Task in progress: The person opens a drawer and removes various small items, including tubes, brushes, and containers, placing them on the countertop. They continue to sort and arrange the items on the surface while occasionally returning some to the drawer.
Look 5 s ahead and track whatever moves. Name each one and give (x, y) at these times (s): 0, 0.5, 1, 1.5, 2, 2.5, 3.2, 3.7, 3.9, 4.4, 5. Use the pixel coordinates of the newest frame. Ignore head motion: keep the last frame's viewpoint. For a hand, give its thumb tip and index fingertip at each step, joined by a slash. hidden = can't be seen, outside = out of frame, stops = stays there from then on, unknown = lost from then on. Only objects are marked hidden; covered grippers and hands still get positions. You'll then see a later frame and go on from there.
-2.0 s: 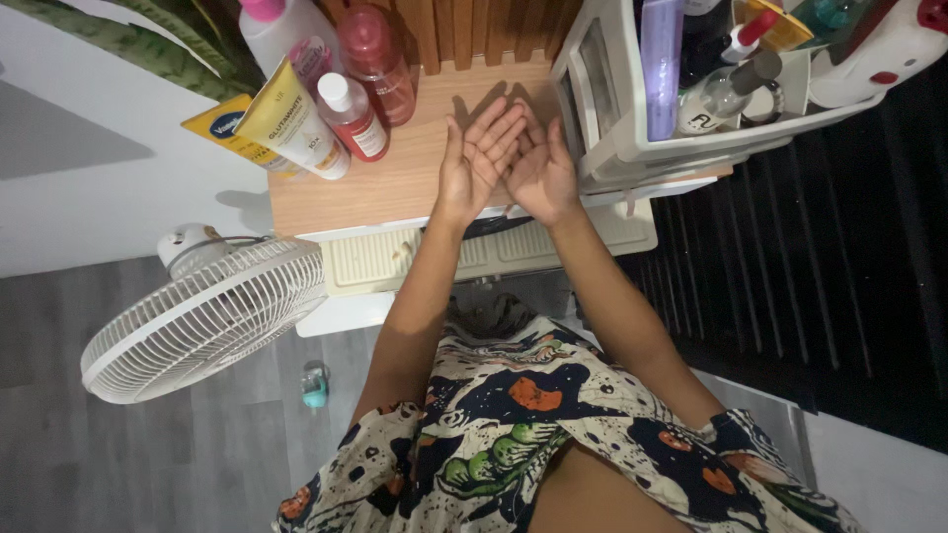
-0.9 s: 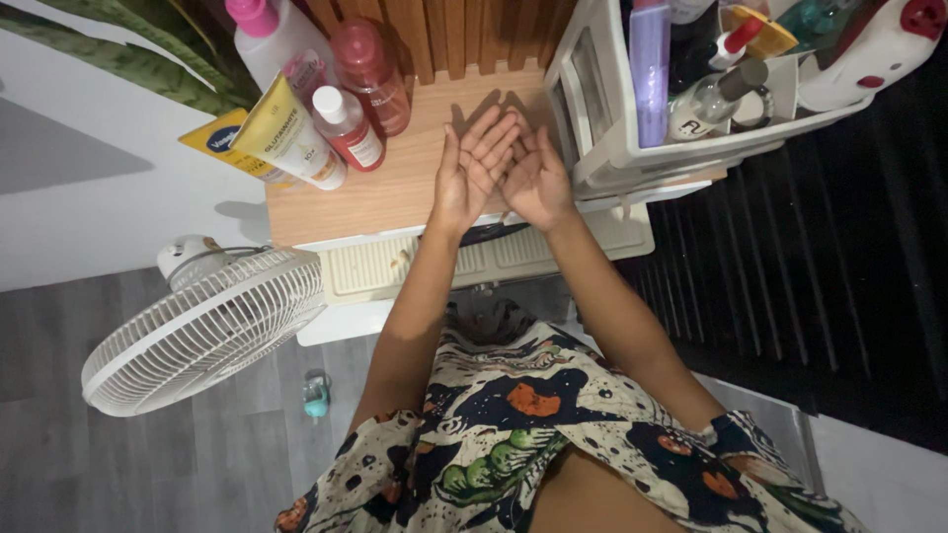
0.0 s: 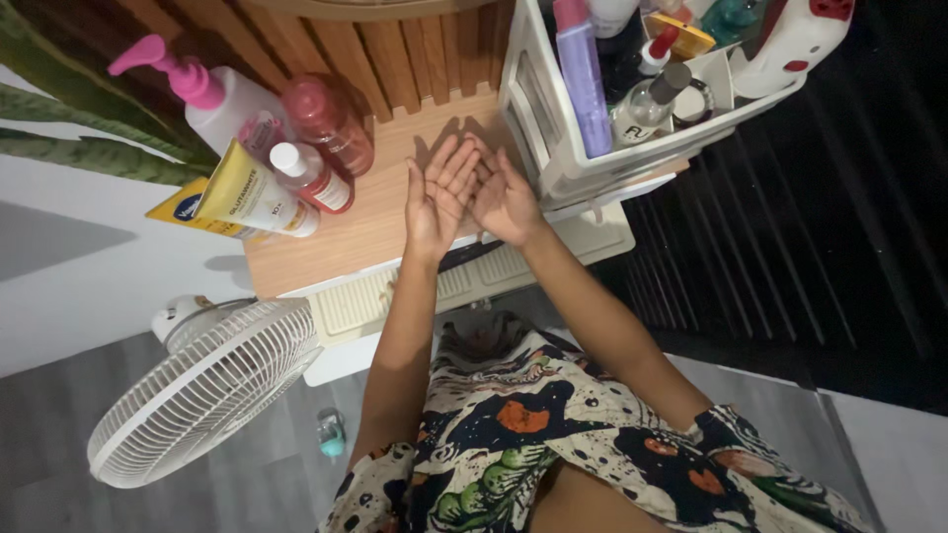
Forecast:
translucent plastic drawer: (634, 161) (634, 161) (634, 161) (634, 161) (634, 161) (581, 172) (592, 172) stops
left hand: (408, 161)/(455, 138) (459, 192)/(483, 168) (565, 217)/(569, 200) (513, 175)/(491, 148) (517, 175)/(491, 147) (545, 203)/(516, 202) (543, 250)/(529, 232) (531, 192)/(513, 171) (558, 174)/(546, 151) (545, 148)/(537, 155) (556, 159)/(546, 158)
right hand: (504, 149)/(470, 137) (518, 184)/(485, 151) (598, 203)/(571, 184) (628, 161)/(679, 122) (623, 170)/(671, 126) (603, 163)/(613, 146) (618, 212)/(615, 204) (613, 205)/(619, 186) (570, 209)/(587, 165) (578, 220)/(589, 172) (580, 201)/(604, 154)

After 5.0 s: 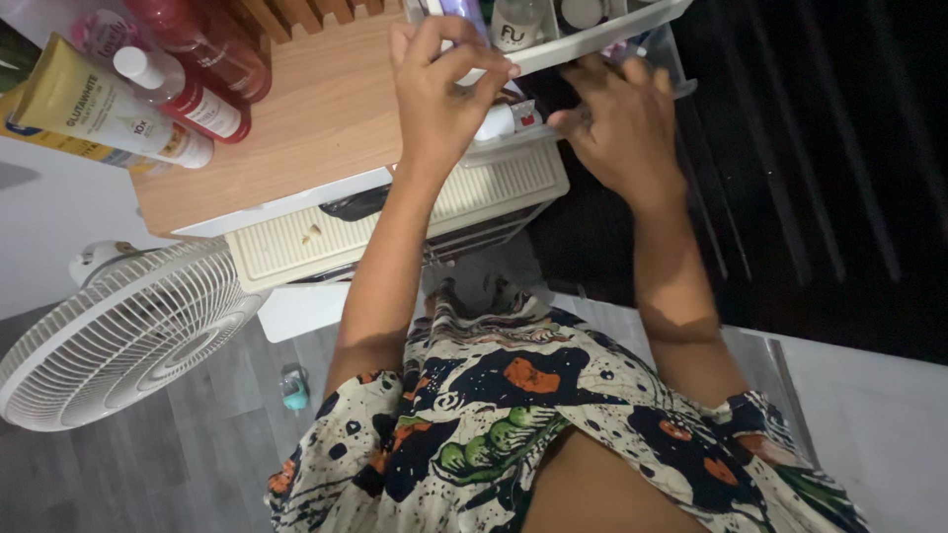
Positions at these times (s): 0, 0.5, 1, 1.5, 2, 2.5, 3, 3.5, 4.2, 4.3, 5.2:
translucent plastic drawer: (563, 96) (563, 96) (557, 104) (553, 112) (559, 133) stops
black phone holder: (548, 93) (548, 93) (548, 93) (548, 93) (553, 129) (558, 130) (553, 139) (400, 89) (391, 97) stops
pink and silver sachet: hidden hidden hidden hidden (564, 78) (564, 78) (564, 78) (550, 94) (577, 103) (525, 117) (328, 108)
crumpled white sachet: hidden hidden hidden (509, 102) (509, 102) (509, 102) (509, 102) (509, 102) (509, 102) (513, 102) (544, 102)
left hand: (514, 67)/(503, 64) (513, 67)/(494, 66) (508, 74)/(488, 63) (512, 76)/(493, 55) (521, 197)/(498, 197) (525, 206)/(511, 175) (530, 144)/(546, 117) (410, 103)/(397, 92) (492, 123)/(465, 86) (513, 127)/(506, 99) (472, 111)/(429, 68)
right hand: (540, 122)/(571, 70) (589, 77)/(597, 67) (568, 62)/(576, 61) (579, 94)/(589, 84) (595, 96)/(599, 88) (598, 99)/(601, 89) (590, 87)/(591, 77) (570, 139)/(570, 82) (607, 92)/(602, 83) (574, 107)/(567, 93) (598, 97)/(601, 93)

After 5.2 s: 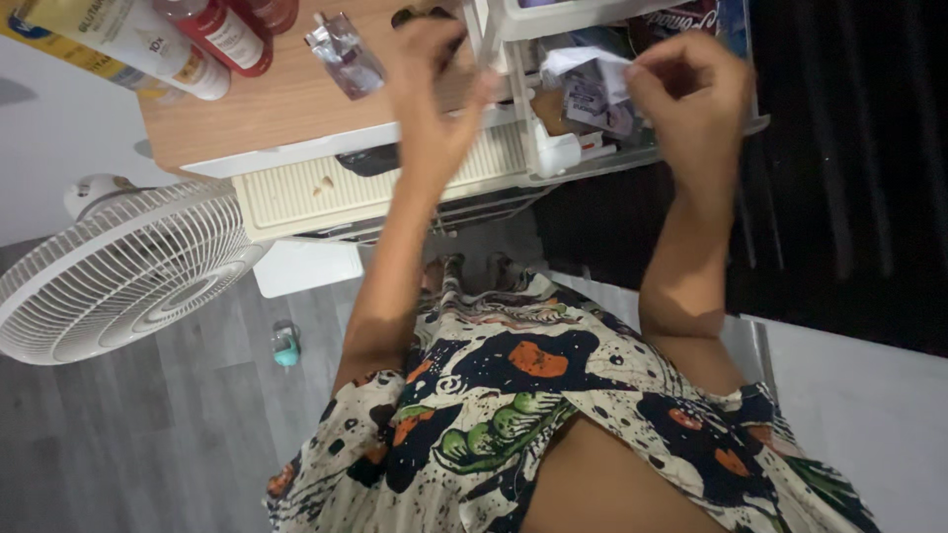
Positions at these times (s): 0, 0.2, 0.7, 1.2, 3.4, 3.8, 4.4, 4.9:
crumpled white sachet: (588, 67) (541, 84) (419, 39) hidden hidden (397, 32) (397, 32) hidden
brown sponge with purple sachet: (575, 105) (575, 105) (575, 105) (575, 105) (586, 99) (617, 78) (333, 26) (341, 22)
left hand: (500, 75)/(458, 23) (532, 77)/(532, 48) (406, 18)/(391, 28) (463, 24)/(432, 10) outside/(418, 6) (507, 67)/(489, 26) (369, 19)/outside outside
right hand: (633, 71)/(637, 67) (581, 90)/(586, 70) (592, 142)/(589, 92) (584, 148)/(577, 124) (571, 147)/(591, 75) (624, 86)/(626, 55) (614, 72)/(640, 8) (654, 80)/(666, 41)

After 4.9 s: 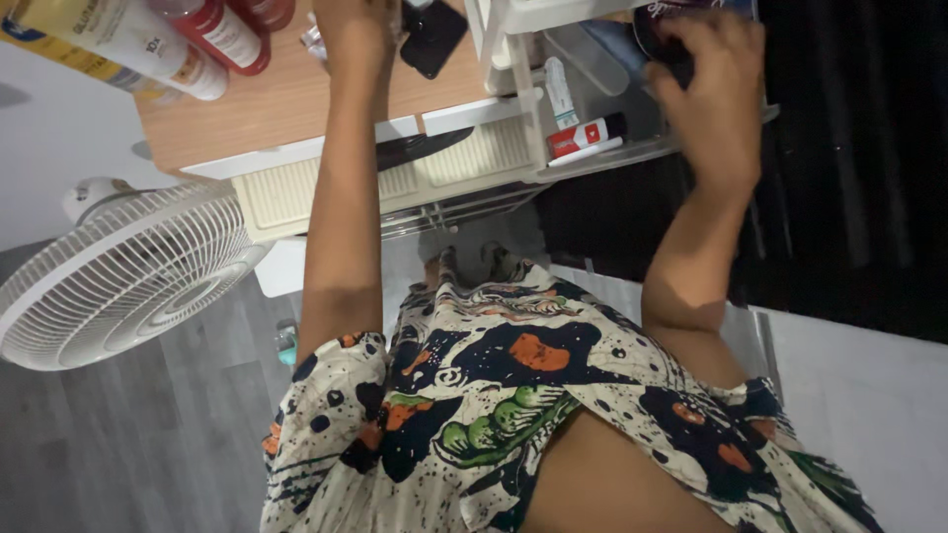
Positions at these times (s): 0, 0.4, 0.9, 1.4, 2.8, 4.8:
beige cosmetic tube: hidden hidden (610, 30) (597, 57) hidden hidden
clear and blue tube: (600, 56) (600, 56) (600, 56) hidden (596, 76) hidden
left hand: outside outside (536, 61)/(530, 29) (560, 103)/(564, 39) (443, 21)/outside outside
right hand: (656, 75)/(669, 34) (639, 87)/(651, 43) (564, 74)/(591, 3) (617, 90)/(633, 54) (601, 108)/(606, 59) (557, 96)/(574, 56)

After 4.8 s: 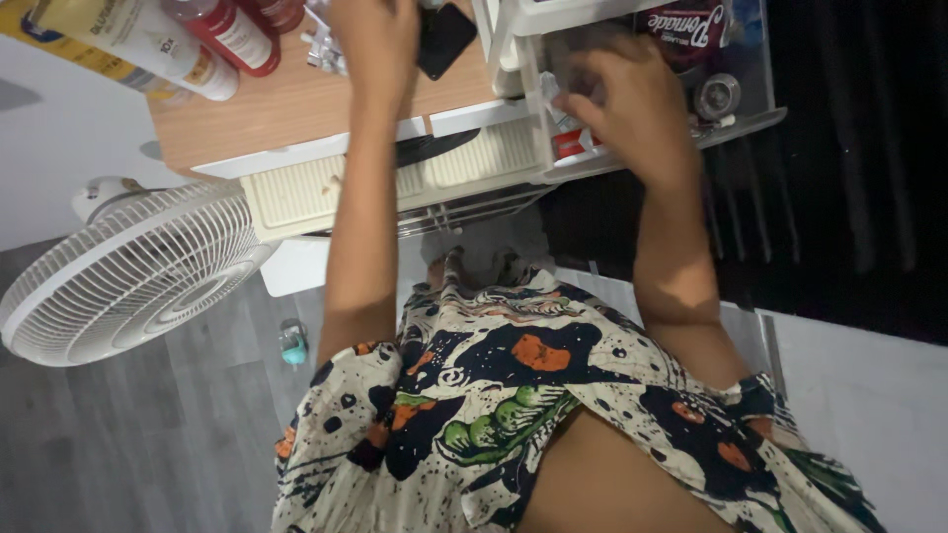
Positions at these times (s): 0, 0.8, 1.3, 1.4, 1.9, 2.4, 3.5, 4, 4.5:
small white and teal tube: (552, 98) (451, 12) (385, 17) (384, 17) (356, 9) stops
red and white tube with black cap: (575, 142) (575, 142) (575, 142) (575, 142) (598, 111) (365, 29) (327, 36) stops
thin white stick: (581, 157) (581, 157) (581, 157) (581, 157) (581, 157) (581, 157) (581, 157) (581, 157) (602, 160)
left hand: outside (420, 27)/(416, 13) (350, 8)/outside (355, 9)/outside (493, 53)/(487, 20) (380, 25)/(363, 25) (496, 52)/(494, 27) (544, 91)/(549, 69) (551, 106)/(546, 79)
right hand: (561, 104)/(578, 65) (614, 64)/(638, 28) (626, 86)/(626, 74) (621, 124)/(617, 101) (608, 126)/(613, 100) (629, 86)/(646, 49) (615, 156)/(608, 138) (630, 150)/(623, 128) (621, 146)/(616, 132)

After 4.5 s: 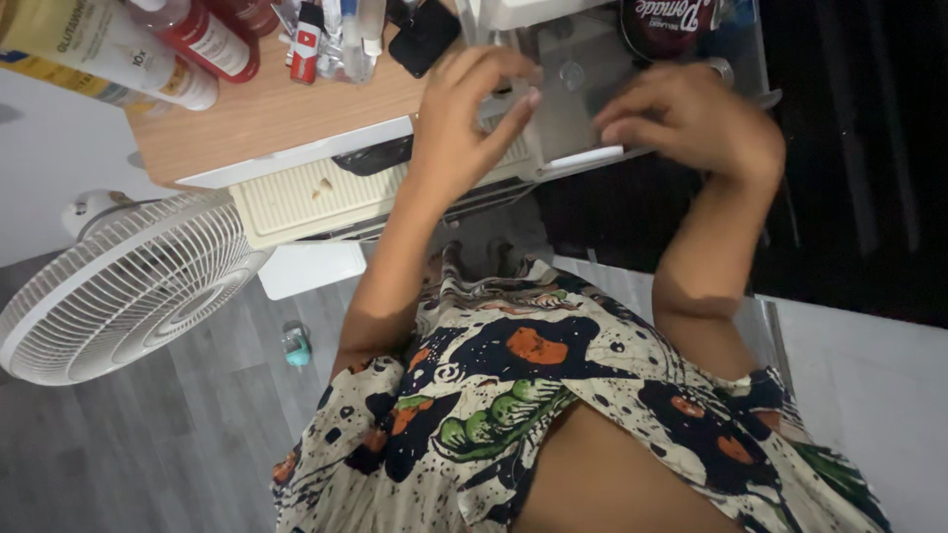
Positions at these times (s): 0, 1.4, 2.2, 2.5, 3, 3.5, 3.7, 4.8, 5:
round dark red pomade tin: (667, 18) (667, 18) (649, 31) (622, 68) (623, 60) (489, 57) (311, 15) (311, 1) outside
small round silver-rimmed container: (715, 73) (715, 73) (715, 73) (715, 73) (715, 73) (715, 73) (702, 76) (622, 93) (597, 83)
left hand: (536, 102)/(528, 75) outside/(356, 31) (496, 66)/(493, 44) (501, 67)/(498, 45) (520, 74)/(514, 45) (473, 85)/(432, 18) outside outside (374, 7)/outside
right hand: (611, 137)/(605, 123) (674, 22)/(681, 21) (627, 70)/(663, 27) (610, 127)/(632, 73) (603, 123)/(638, 36) (565, 164)/(609, 35) (659, 64)/outside (602, 109)/(615, 68) (612, 93)/(621, 61)

